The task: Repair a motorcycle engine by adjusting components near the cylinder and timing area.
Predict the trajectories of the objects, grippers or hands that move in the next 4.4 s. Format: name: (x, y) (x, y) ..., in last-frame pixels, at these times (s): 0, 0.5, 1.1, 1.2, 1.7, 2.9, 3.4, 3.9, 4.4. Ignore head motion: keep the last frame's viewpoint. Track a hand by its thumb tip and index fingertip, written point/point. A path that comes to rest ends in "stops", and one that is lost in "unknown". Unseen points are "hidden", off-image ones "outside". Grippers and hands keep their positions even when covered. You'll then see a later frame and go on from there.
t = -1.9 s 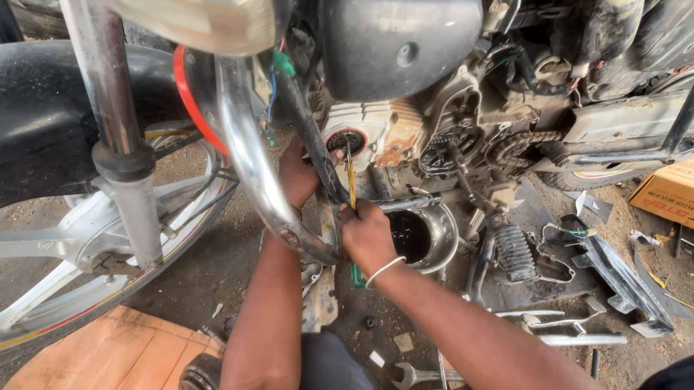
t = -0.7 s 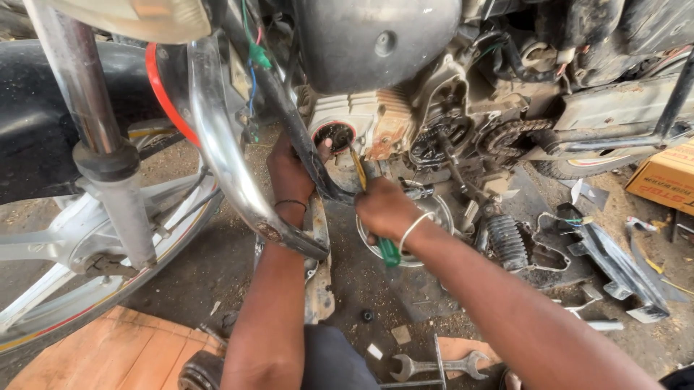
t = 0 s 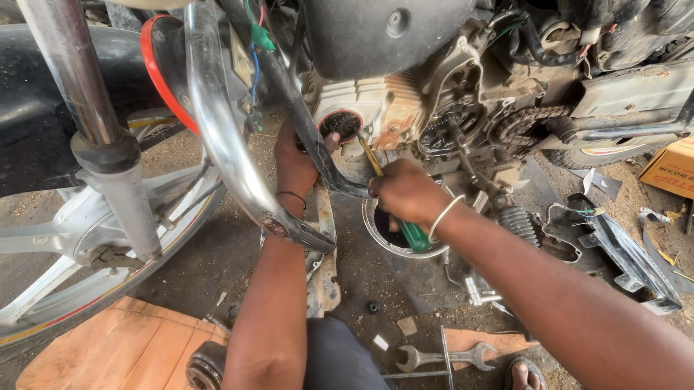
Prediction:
screwdriver with green handle and yellow shaft: (388, 191) (389, 190) (377, 193) (381, 195) (383, 191) (408, 155) (388, 169) (382, 184) (371, 182)
left hand: (338, 137)/(308, 112) (340, 136)/(312, 118) (333, 133)/(317, 124) (333, 132)/(317, 121) (330, 134)/(317, 119) (342, 138)/(308, 104) (332, 127)/(306, 115) (337, 122)/(303, 103) (339, 126)/(306, 100)
right hand: (371, 181)/(375, 196) (374, 180)/(372, 196) (361, 190)/(363, 208) (366, 190)/(368, 208) (367, 185)/(368, 198) (379, 154)/(396, 166) (378, 176)/(396, 182) (367, 176)/(380, 197) (356, 162)/(358, 183)

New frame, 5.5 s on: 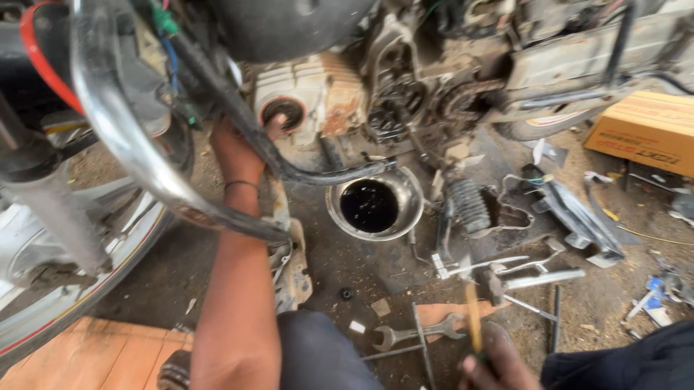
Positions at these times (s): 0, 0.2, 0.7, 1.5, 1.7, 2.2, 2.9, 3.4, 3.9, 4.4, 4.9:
screwdriver with green handle and yellow shaft: (475, 330) (550, 285) (488, 307) (431, 330) (410, 336) (411, 288) (328, 167) (327, 163) (327, 167) (351, 156) (338, 157)
left hand: (287, 120)/(257, 122) (283, 122)/(253, 124) (280, 118)/(244, 123) (277, 115)/(246, 126) (276, 115)/(254, 133) (276, 117)/(257, 144) (281, 117)/(259, 140) (284, 118)/(257, 127) (278, 107)/(252, 128) (282, 102)/(230, 95) (281, 99)/(249, 77)
right hand: (475, 355)/(480, 319) (536, 308)/(533, 285) (479, 309)/(472, 317) (424, 342)/(431, 332) (412, 337)/(416, 338) (415, 317)/(401, 298) (328, 174)/(326, 189) (322, 166)/(314, 176) (325, 179)/(329, 167) (345, 165)/(350, 149) (331, 165)/(348, 171)

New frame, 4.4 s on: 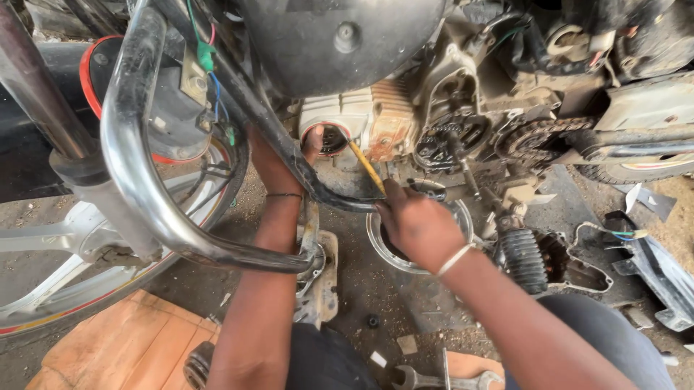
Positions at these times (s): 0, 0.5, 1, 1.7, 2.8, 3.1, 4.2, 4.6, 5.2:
screwdriver with green handle and yellow shaft: (386, 195) (369, 199) (368, 198) (375, 201) (371, 189) (370, 183) (365, 216) (363, 222) (379, 208)
left hand: (323, 129)/(274, 116) (322, 127)/(295, 100) (327, 130)/(306, 101) (321, 128)/(295, 97) (326, 132)/(277, 104) (318, 142)/(292, 102) (329, 140)/(285, 107) (322, 150)/(284, 106) (305, 155)/(278, 135)
right hand: (378, 205)/(387, 187) (358, 208)/(378, 215) (357, 209)/(370, 210) (367, 214)/(378, 205) (359, 189)/(370, 198) (363, 183)/(375, 194) (355, 213)/(363, 231) (351, 220)/(353, 238) (375, 223)/(379, 200)

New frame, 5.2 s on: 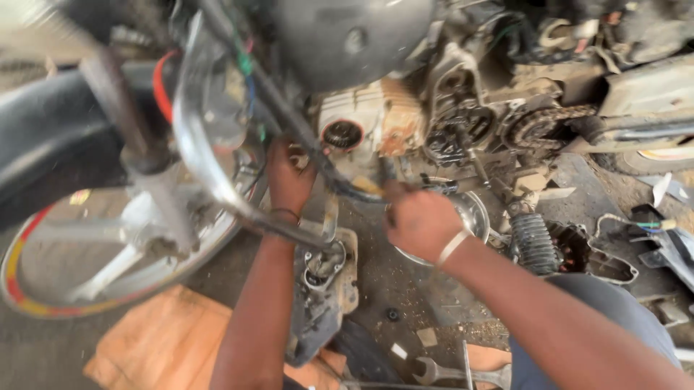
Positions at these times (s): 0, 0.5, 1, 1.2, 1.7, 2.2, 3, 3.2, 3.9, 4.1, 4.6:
screwdriver with green handle and yellow shaft: (390, 196) (378, 163) (380, 204) (389, 211) (376, 215) (454, 241) (447, 243) (448, 244) (452, 239) (458, 234) (420, 200)
left hand: (323, 152)/(298, 135) (329, 139)/(306, 122) (329, 134)/(304, 113) (332, 148)/(307, 125) (253, 178)/(244, 171) (384, 160)/(359, 125) (387, 160)/(366, 126) (384, 156)/(367, 126) (372, 137)/(366, 127) (370, 137)/(364, 128) (384, 140)/(359, 127)
right hand: (386, 210)/(390, 190) (360, 160)/(331, 129) (372, 208)/(366, 174) (360, 208)/(377, 211) (365, 205)/(363, 217) (430, 223)/(425, 232) (434, 233)/(437, 237) (435, 234)/(437, 236) (440, 230)/(440, 238) (444, 224)/(445, 233) (406, 188)/(409, 189)

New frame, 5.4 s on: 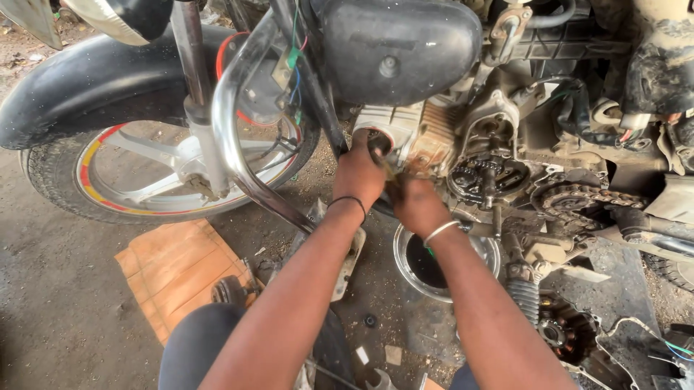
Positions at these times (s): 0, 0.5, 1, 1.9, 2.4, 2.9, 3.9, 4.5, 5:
screwdriver with green handle and yellow shaft: (403, 198) (398, 212) (362, 285) (422, 229) (395, 217) (416, 211) (396, 179) (474, 242) (474, 271)
left hand: (376, 148)/(368, 135) (353, 187)/(346, 176) (300, 297)/(293, 303) (348, 263)/(338, 264) (376, 257)/(368, 243) (387, 173)/(360, 136) (380, 171)/(373, 148) (406, 181)/(398, 154) (437, 221)/(436, 223)
right hand: (389, 186)/(394, 186) (381, 218)/(386, 210) (352, 297)/(365, 291) (398, 227)/(400, 219) (381, 218)/(389, 213) (404, 207)/(407, 204) (390, 176)/(388, 169) (484, 228)/(477, 227) (464, 257)/(461, 250)

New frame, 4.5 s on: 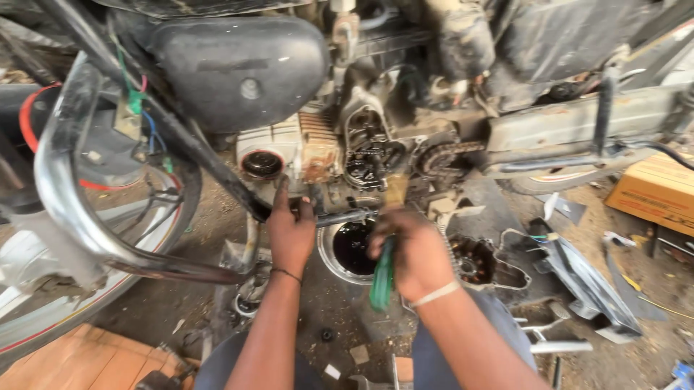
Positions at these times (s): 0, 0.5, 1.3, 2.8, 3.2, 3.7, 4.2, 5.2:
screwdriver with green handle and yellow shaft: (389, 233) (399, 258) (361, 275) (382, 213) (379, 215) (379, 213) (385, 220) (376, 221)
left hand: (308, 199)/(289, 176) (350, 223)/(350, 225) (345, 212)/(349, 215) (344, 219)/(349, 217) (344, 223)/(348, 221) (349, 225)/(348, 219) (357, 222)/(348, 208) (299, 183)/(251, 163)
right hand: (392, 218)/(387, 219) (387, 250)/(382, 243) (353, 281)/(348, 250) (375, 218)/(369, 199) (373, 221)/(364, 201) (372, 219)/(367, 201) (373, 220)/(368, 211) (368, 231)/(373, 202)

